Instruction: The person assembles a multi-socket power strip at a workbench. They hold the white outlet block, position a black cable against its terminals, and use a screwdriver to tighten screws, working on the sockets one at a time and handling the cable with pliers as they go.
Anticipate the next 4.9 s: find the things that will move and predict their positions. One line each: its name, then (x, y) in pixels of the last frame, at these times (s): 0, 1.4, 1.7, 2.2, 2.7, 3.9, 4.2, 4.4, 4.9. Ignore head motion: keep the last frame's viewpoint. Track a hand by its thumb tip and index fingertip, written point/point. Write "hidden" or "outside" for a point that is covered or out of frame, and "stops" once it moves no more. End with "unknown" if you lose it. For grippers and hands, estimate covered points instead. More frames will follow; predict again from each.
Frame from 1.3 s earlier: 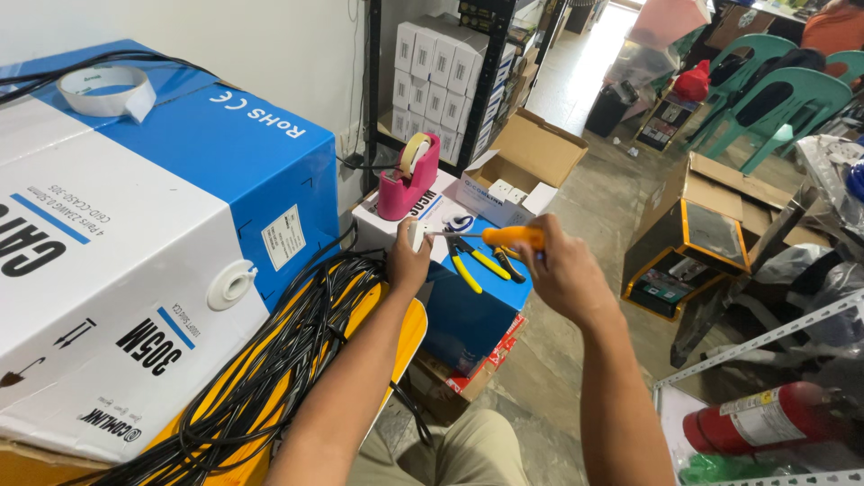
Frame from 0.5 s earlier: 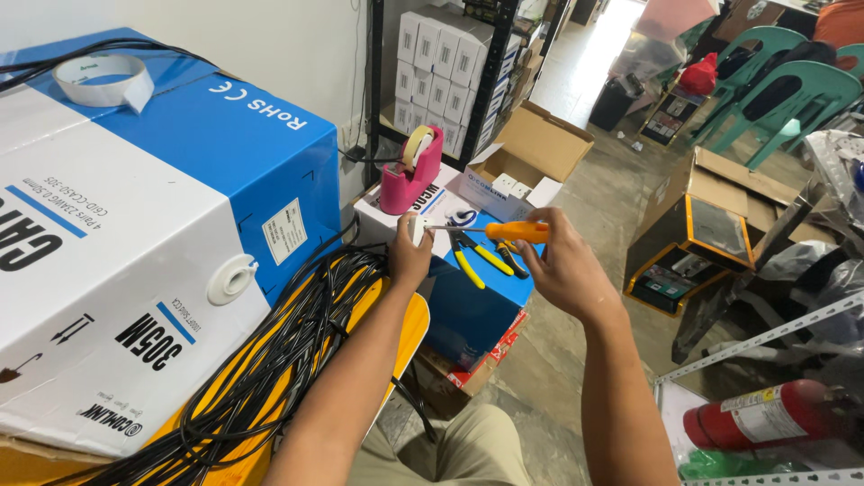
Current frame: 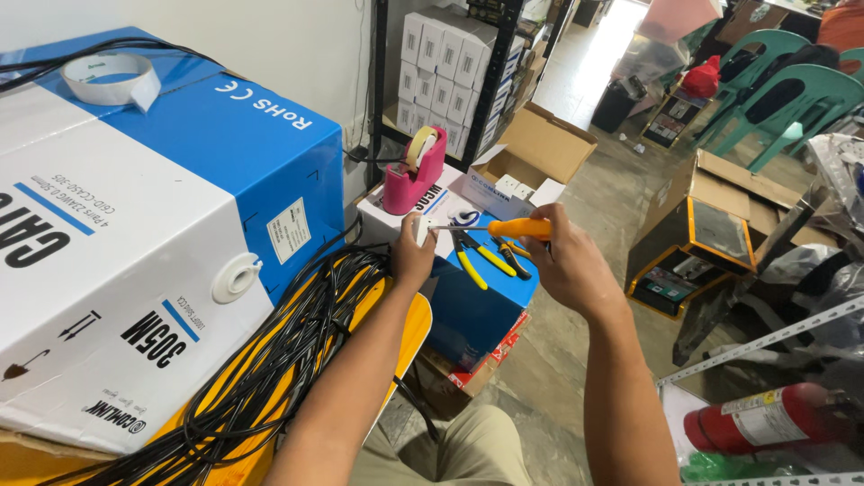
white outlet block: (421, 229) (423, 231) (422, 231) (422, 230) (422, 230) (441, 233) (444, 226) (441, 222) (444, 217)
orange-handled screwdriver: (497, 229) (491, 224) (490, 221) (492, 220) (489, 221) (583, 235) (580, 230) (576, 217) (555, 237)
left hand: (435, 230)/(418, 213) (437, 228)/(419, 213) (435, 231)/(418, 216) (436, 232)/(419, 219) (437, 231)/(418, 214) (442, 229)/(440, 218) (448, 234)/(444, 215) (447, 238)/(427, 206) (445, 242)/(431, 206)
right hand: (518, 235)/(538, 216) (506, 228)/(535, 217) (506, 225)/(534, 209) (513, 223)/(538, 208) (505, 219)/(535, 207) (583, 193)/(589, 200) (600, 197)/(611, 194) (604, 205)/(629, 202) (570, 233)/(597, 225)

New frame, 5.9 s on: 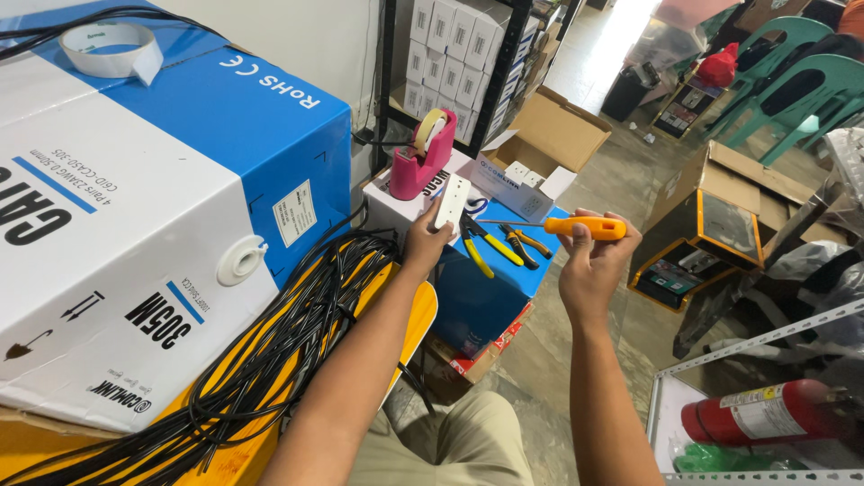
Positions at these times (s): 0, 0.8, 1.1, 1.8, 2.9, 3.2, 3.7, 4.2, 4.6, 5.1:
orange-handled screwdriver: (555, 225) (538, 228) (537, 231) (533, 233) stops
left hand: (451, 226)/(441, 196) (463, 234)/(458, 205) (463, 232)/(462, 207) (452, 217)/(454, 202) (447, 216)/(445, 196) (444, 214)/(447, 200) (445, 215)/(447, 199) (446, 216)/(452, 202) stops
right hand: (580, 225)/(604, 215) (566, 232)/(586, 223) (564, 234)/(585, 225) (561, 235)/(581, 225) (558, 239)/(582, 226) stops

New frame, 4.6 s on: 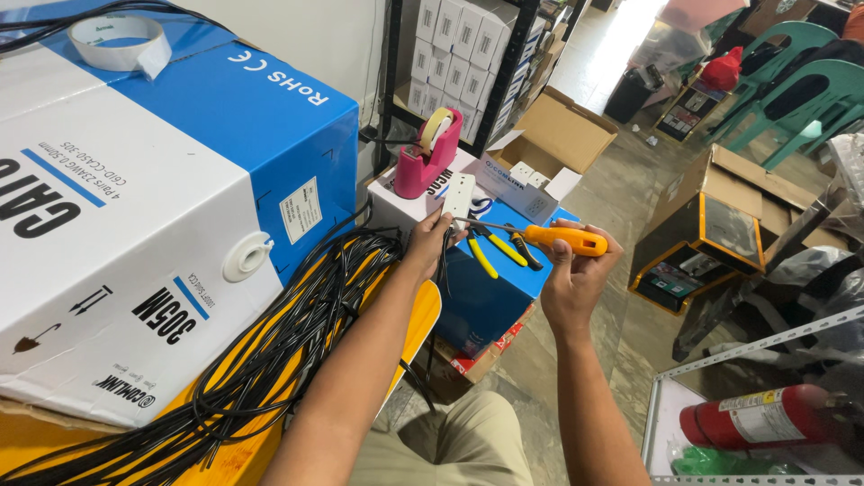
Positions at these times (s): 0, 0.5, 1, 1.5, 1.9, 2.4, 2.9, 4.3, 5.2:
orange-handled screwdriver: (533, 234) (533, 235) (531, 235) (525, 238) (527, 235) (526, 236) (523, 236) (496, 251) (534, 257)
left hand: (450, 214)/(458, 205) (448, 213)/(458, 206) (449, 214)/(457, 206) (448, 216)/(455, 205) (448, 215)/(455, 206) (448, 215)/(455, 206) (452, 218)/(454, 203) (454, 224)/(445, 201) (448, 222)/(435, 204)
right hand: (558, 241)/(584, 230) (558, 241)/(582, 230) (556, 240)/(581, 230) (546, 245)/(572, 233) (551, 243)/(576, 231) (546, 245)/(572, 233) (538, 245)/(567, 233) (486, 252)/(514, 252) (579, 277)/(571, 280)

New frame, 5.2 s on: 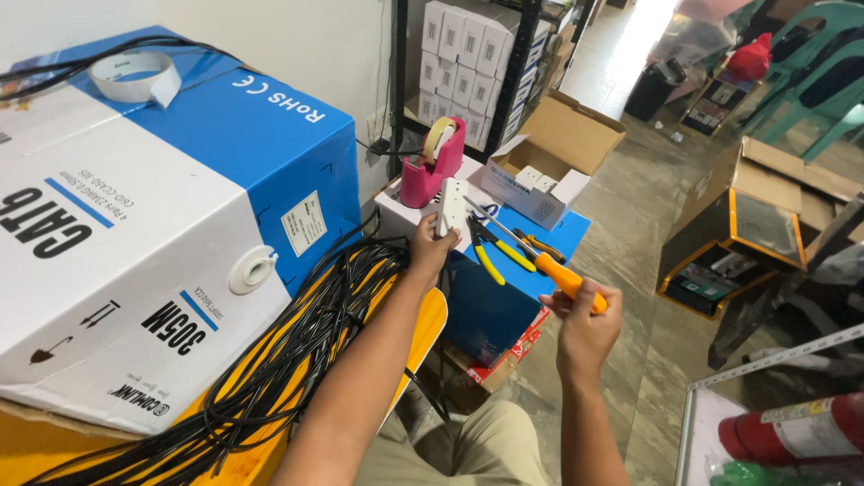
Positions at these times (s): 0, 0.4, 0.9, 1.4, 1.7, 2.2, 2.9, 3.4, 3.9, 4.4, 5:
white outlet block: (454, 212) (453, 209) (452, 208) (457, 210) (461, 210) (468, 209) (474, 208) (469, 207) (454, 200) stops
orange-handled screwdriver: (543, 262) (530, 275) (478, 203) (485, 206) (489, 207) (499, 206) (500, 207) (509, 209) (501, 292) (490, 294) (490, 294)
left hand: (458, 230)/(445, 213) (460, 231)/(449, 214) (460, 232)/(451, 218) (460, 233)/(449, 211) (465, 239)/(459, 219) (465, 234)/(466, 210) (465, 230)/(469, 211) (464, 225)/(468, 212) (449, 219)/(448, 203) stops
right hand: (590, 282)/(583, 285) (523, 304)/(519, 288) (456, 229)/(466, 223) (461, 228)/(471, 227) (462, 231)/(476, 225) (466, 230)/(484, 222) (467, 231)/(485, 226) (500, 216)/(495, 225) (505, 313)/(513, 288) (495, 320)/(502, 291) (494, 318)/(501, 288)

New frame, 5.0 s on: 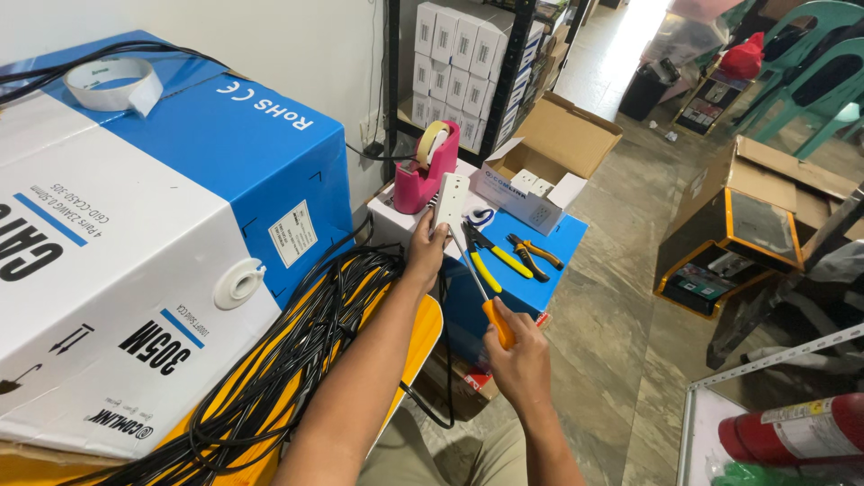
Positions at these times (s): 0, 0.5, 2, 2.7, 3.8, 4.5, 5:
orange-handled screwdriver: (486, 301) (489, 291) (499, 232) (497, 213) (486, 197) (492, 205) (493, 207)
right hand: (491, 325)/(498, 295) (494, 320)/(494, 292) (517, 233)/(550, 240) (509, 208)/(549, 207) (492, 191)/(506, 165) (510, 203)/(529, 175) (499, 207)/(514, 180)

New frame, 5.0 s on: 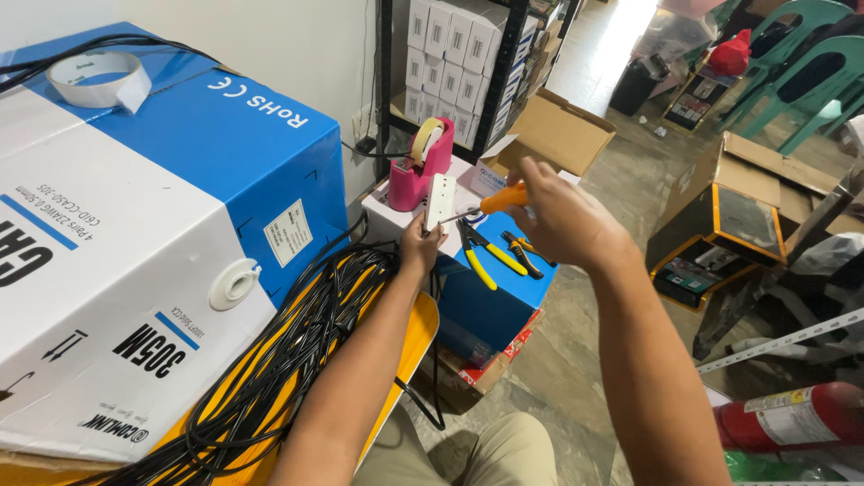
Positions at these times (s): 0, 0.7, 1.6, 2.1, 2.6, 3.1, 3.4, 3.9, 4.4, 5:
orange-handled screwdriver: (489, 205) (489, 214) (481, 197) (481, 193) (479, 192) (470, 190) stops
right hand: (496, 205)/(510, 179) (500, 200)/(533, 201) (490, 196)/(503, 171) (489, 189)/(507, 166) (482, 182)/(510, 168) (471, 180)/(497, 165) (472, 182)/(487, 154) (467, 196)/(473, 174) (473, 174)/(507, 172) (474, 173)/(500, 162)

